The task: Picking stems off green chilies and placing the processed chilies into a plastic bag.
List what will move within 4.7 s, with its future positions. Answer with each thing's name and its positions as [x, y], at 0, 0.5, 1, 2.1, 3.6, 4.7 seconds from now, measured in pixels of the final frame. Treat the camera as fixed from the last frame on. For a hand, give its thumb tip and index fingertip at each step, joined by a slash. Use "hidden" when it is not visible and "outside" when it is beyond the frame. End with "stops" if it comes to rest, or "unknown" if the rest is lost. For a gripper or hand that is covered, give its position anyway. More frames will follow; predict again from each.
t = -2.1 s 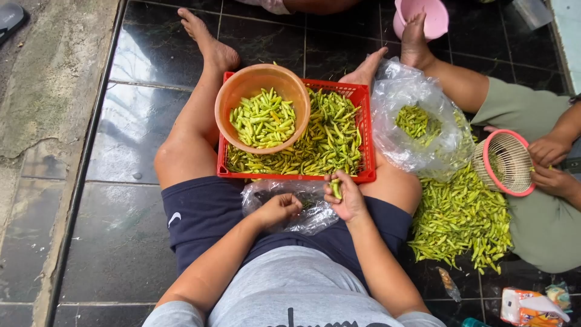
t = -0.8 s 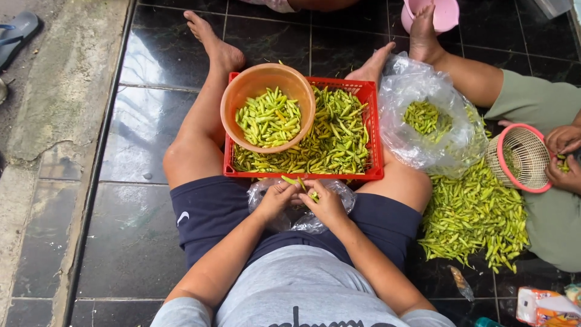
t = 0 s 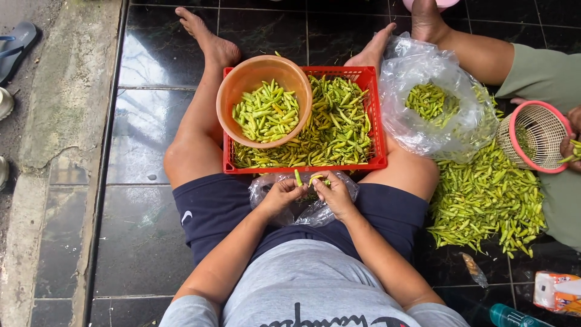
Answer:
small bunch of green chilies: [320, 182] [324, 196] [319, 197] [295, 146] hidden hidden
left hand: [308, 189]/[306, 190] [311, 193]/[309, 191] [310, 199]/[309, 196] [306, 202]/[303, 196] stops
right hand: [314, 181]/[312, 175] [313, 183]/[313, 185] [312, 181]/[309, 182] [295, 127]/[286, 129] [319, 141]/[314, 119] [320, 137]/[319, 137]

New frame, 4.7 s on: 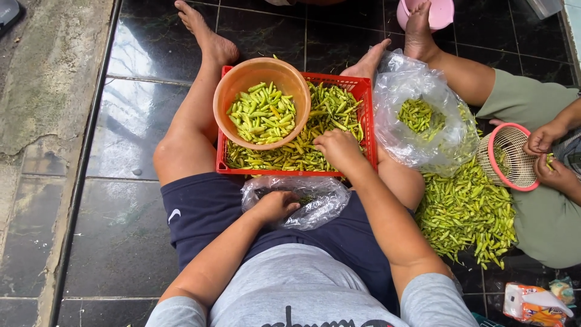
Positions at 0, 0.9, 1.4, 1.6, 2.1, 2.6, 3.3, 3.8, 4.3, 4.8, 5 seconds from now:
small bunch of green chilies: hidden [309, 177] [307, 189] [304, 195] [307, 191] [308, 192] [311, 190] [320, 184] [320, 173] [321, 161] [303, 180]
left hand: [297, 206]/[297, 201] [297, 185]/[300, 175] [294, 186]/[297, 181] [303, 196]/[299, 174] [302, 196]/[302, 196] [298, 191]/[300, 192] [303, 200]/[303, 200] [305, 200]/[306, 200] [303, 211]/[304, 207] [304, 194]/[310, 191] [300, 188]/[304, 179]
right hand: [317, 145]/[315, 145] [313, 178]/[314, 173] [306, 192]/[303, 182] [303, 195]/[303, 184] [304, 195]/[306, 185] [308, 192]/[305, 186] [309, 191]/[311, 186] [325, 180]/[323, 178] [321, 164]/[325, 154] [320, 166]/[321, 168] [302, 188]/[299, 191]

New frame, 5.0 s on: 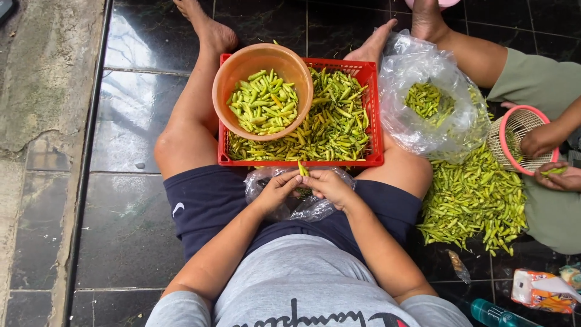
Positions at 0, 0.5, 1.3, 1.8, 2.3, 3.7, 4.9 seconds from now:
small bunch of green chilies: [303, 170] [308, 177] [302, 180] [312, 182] [338, 164] [308, 164] hidden
left hand: [301, 178]/[305, 169] [303, 182]/[305, 177] [304, 184]/[304, 185] [308, 194]/[304, 195] [311, 201]/[307, 199] [299, 176]/[300, 170] [302, 193]/[306, 187]
right hand: [303, 178]/[299, 182] [304, 187]/[306, 181] [311, 177]/[309, 176] [313, 175]/[310, 179] [343, 148]/[338, 153] [312, 165]/[310, 159] [322, 152]/[319, 149]

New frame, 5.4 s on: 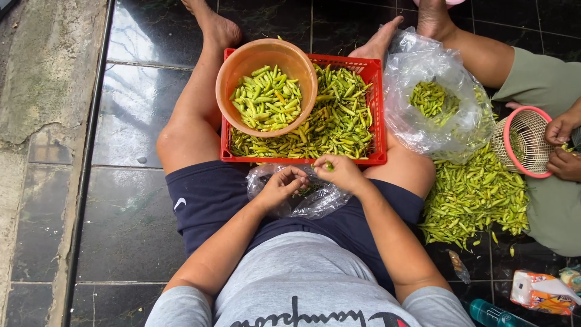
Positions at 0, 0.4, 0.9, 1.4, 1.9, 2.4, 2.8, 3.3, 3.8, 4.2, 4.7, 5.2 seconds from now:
small bunch of green chilies: [328, 166] [315, 180] [329, 177] [338, 168] [335, 161] [331, 155] [305, 165] [302, 172] [303, 176] [307, 176] [308, 179] [313, 179]
left hand: [304, 181]/[306, 175] [300, 174]/[298, 174] [299, 174]/[299, 176] [305, 195]/[306, 191] [304, 196]/[304, 193] [309, 188]/[314, 188] [311, 181]/[307, 163] [303, 177]/[305, 179] [308, 183]/[307, 191] [308, 186]/[304, 191] [305, 190]/[298, 194] [305, 186]/[303, 193]
right hand: [317, 173]/[315, 168] [308, 182]/[310, 176] [320, 171]/[318, 168] [342, 154]/[334, 153] [314, 150]/[320, 149] [330, 150]/[329, 154] [310, 166]/[307, 170] [306, 178]/[305, 181] [307, 178]/[309, 175] [314, 170]/[314, 174] [305, 182]/[306, 175] [313, 175]/[311, 175]

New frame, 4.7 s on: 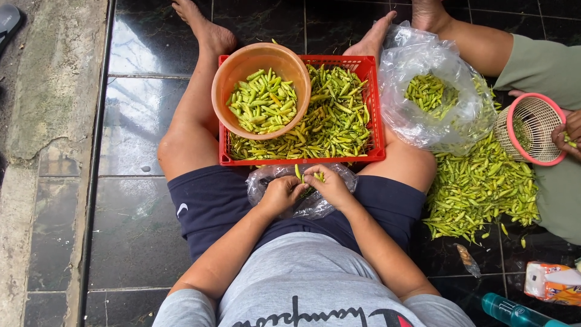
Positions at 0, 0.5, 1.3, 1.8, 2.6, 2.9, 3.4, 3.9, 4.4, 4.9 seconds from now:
small bunch of green chilies: [309, 175] [313, 176] [317, 178] [325, 175] hidden hidden hidden hidden hidden hidden
handful of green chilies: hidden hidden hidden hidden hidden hidden [318, 121] [337, 113] [296, 162] [289, 175]
left hand: [306, 187]/[299, 191] [305, 182]/[304, 189] [304, 189]/[297, 195] [306, 184]/[304, 187] [298, 190]/[300, 184] [298, 192]/[301, 186] [297, 191]/[300, 187] [303, 190]/[306, 185] [287, 162]/[305, 159] [283, 158]/[298, 158]
right hand: [306, 178]/[307, 171] [314, 171]/[312, 171] [304, 178]/[305, 177] [319, 158]/[316, 163] [331, 121]/[340, 102] [330, 149]/[335, 116] [315, 131]/[313, 107] [340, 119]/[339, 108] [299, 169]/[296, 160] [302, 164]/[301, 159]

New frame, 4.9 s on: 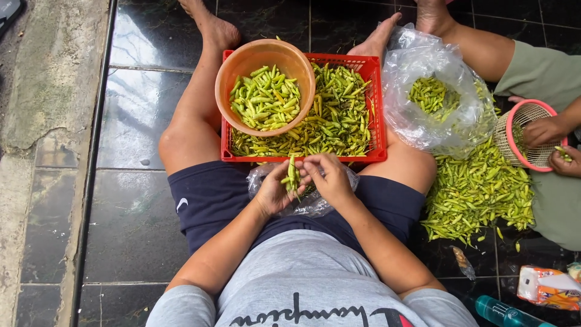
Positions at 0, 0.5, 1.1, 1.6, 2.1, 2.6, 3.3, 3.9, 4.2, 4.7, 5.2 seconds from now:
handful of green chilies: [291, 176] [300, 187] [313, 173] [317, 172] [297, 187] [295, 185] [306, 182] [328, 184] [306, 188] [306, 186] [316, 183]
left hand: [285, 159]/[301, 160] [304, 174]/[305, 182] [305, 175]/[307, 185] [308, 179]/[310, 189] [296, 164]/[307, 176] [287, 160]/[304, 169] [309, 186]/[308, 183] [306, 177]/[310, 192] [294, 163]/[314, 171] [305, 177]/[304, 188] [302, 178]/[300, 178]
right hand: [306, 165]/[305, 160] [306, 172]/[304, 168] [320, 166]/[319, 161] [327, 163]/[323, 161] [299, 191]/[300, 181] [302, 195]/[300, 187] [314, 178]/[310, 173] [326, 170]/[323, 166] [299, 194]/[298, 182] [309, 177]/[308, 176] [305, 186]/[309, 171]

